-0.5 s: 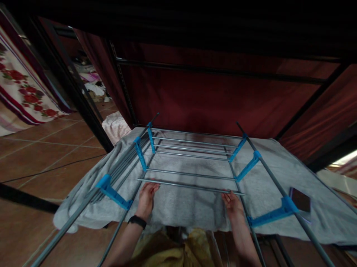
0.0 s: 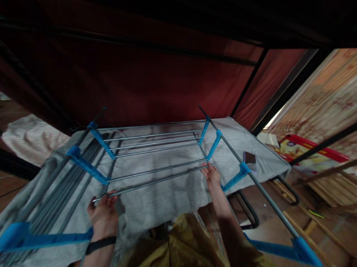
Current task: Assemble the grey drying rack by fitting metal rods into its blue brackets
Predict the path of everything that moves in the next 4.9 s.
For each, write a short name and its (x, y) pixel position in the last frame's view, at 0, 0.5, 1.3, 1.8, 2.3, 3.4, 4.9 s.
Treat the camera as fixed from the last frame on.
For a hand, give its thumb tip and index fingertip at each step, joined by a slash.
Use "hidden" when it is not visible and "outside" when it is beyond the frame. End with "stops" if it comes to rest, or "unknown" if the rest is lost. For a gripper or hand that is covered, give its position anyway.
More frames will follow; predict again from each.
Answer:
grey metal rod: (158, 181) (157, 182) (166, 183) (167, 179) (159, 172) (158, 168) (155, 185)
left hand: (110, 194)/(103, 196) (107, 195)/(102, 198) (139, 186)/(136, 188) (151, 180)/(150, 180) (162, 171)/(160, 170) (148, 176)/(154, 170) (130, 194)/(135, 189)
right hand: (208, 163)/(209, 165) (210, 165)/(212, 165) (207, 173)/(208, 174) (204, 175)/(205, 173) (199, 173)/(199, 172) (189, 172)/(190, 171) (198, 174)/(199, 174)

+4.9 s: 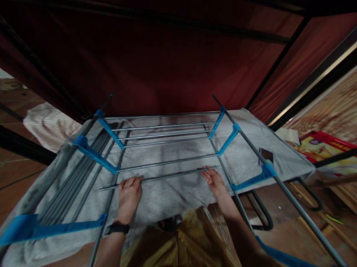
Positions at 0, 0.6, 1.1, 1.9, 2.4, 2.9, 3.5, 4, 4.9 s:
grey metal rod: (163, 177) (168, 175) (169, 176) (176, 177) (172, 176) (172, 176) (169, 173) (171, 173) (174, 173)
left hand: (138, 185)/(143, 180) (129, 186)/(129, 181) (123, 186)/(121, 181) (125, 183)/(117, 185) (127, 182)/(123, 187) (128, 182)/(123, 188) (138, 181)/(135, 182) (142, 179)/(139, 181) (145, 178)/(140, 184)
right hand: (208, 170)/(209, 170) (212, 166)/(215, 167) (214, 166)/(216, 168) (216, 167)/(217, 168) (215, 167)/(216, 167) (215, 166)/(215, 167) (212, 165)/(213, 164) (213, 165)/(214, 165) (208, 167)/(209, 165)

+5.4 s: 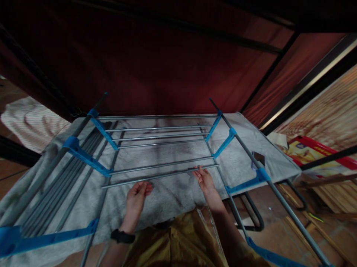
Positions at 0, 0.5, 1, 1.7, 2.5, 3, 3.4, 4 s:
grey metal rod: (164, 176) (163, 180) (163, 178) (169, 177) (170, 177) (173, 174) (166, 174) (167, 171)
left hand: (148, 183)/(148, 184) (152, 188)/(154, 182) (147, 187)/(149, 183) (144, 187)/(151, 181) (145, 186)/(150, 182) (141, 186)/(145, 181) (138, 186)/(141, 182) (137, 186)/(139, 182)
right hand: (200, 167)/(202, 170) (201, 168)/(203, 171) (207, 167)/(208, 166) (209, 169)/(210, 169) (210, 167)/(211, 166) (215, 163)/(216, 164) (211, 160)/(212, 161) (210, 155)/(210, 154)

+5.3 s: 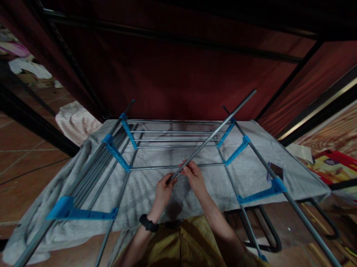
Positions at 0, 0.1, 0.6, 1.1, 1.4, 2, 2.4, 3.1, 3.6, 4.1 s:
grey metal rod: (208, 140) (209, 137) (203, 101) (165, 148) (171, 163) (168, 169) (166, 171) (169, 174) (173, 175) (175, 178)
left hand: (176, 179)/(178, 176) (179, 178)/(179, 175) (176, 176)/(175, 172) (178, 170)/(175, 163) (179, 168)/(178, 163) (165, 167)/(163, 171) (162, 169)/(161, 172) (162, 173)/(161, 175) (155, 177)/(154, 178) (153, 178)/(153, 179)
right hand: (184, 167)/(183, 164) (182, 168)/(181, 164) (195, 159)/(193, 153) (200, 171)/(195, 164) (204, 176)/(198, 170) (219, 176)/(218, 172) (223, 175)/(228, 173) (222, 173)/(225, 178) stops

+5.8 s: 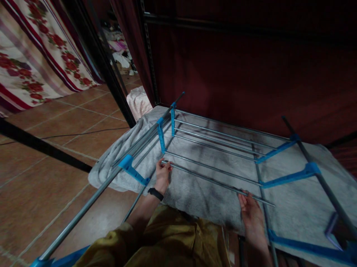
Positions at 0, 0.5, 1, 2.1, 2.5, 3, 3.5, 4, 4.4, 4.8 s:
grey metal rod: (211, 180) (211, 180) (210, 179) (212, 179) (210, 178) (202, 173) (199, 171) (200, 172) (201, 173) (207, 176)
left hand: (170, 162)/(164, 160) (171, 161)/(165, 159) (169, 161)/(164, 159) (179, 164)/(176, 164) (185, 166)/(179, 170) (189, 169)/(182, 171) (185, 167)/(178, 170) (180, 166)/(181, 164) (180, 165)/(180, 166) (189, 167)/(184, 172)
right hand: (248, 195)/(250, 196) (248, 195)/(249, 195) (247, 194)/(249, 198) (247, 193)/(248, 194) (242, 192)/(244, 192) (239, 187)/(239, 189) (256, 190)/(256, 192) (261, 192)/(258, 191) (259, 192)/(256, 191) (248, 189)/(246, 189)

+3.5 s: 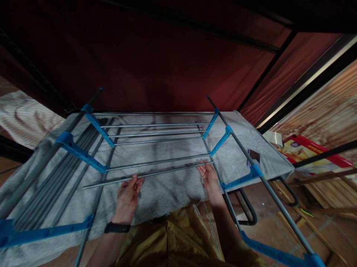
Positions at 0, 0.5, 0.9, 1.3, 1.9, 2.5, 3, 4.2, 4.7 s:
grey metal rod: (155, 173) (157, 173) (158, 173) (165, 174) (176, 172) (176, 175) (177, 174) (177, 175) (174, 174)
left hand: (138, 177)/(130, 184) (132, 178)/(131, 177) (132, 178)/(132, 179) (142, 175)/(139, 182) (158, 181)/(157, 184) (149, 186)/(157, 179) (145, 187)/(150, 181) (146, 187)/(151, 181) (134, 186)/(137, 179)
right hand: (205, 163)/(206, 164) (209, 162)/(208, 163) (208, 163)/(206, 164) (200, 165)/(200, 166) (197, 168)/(199, 170) stops

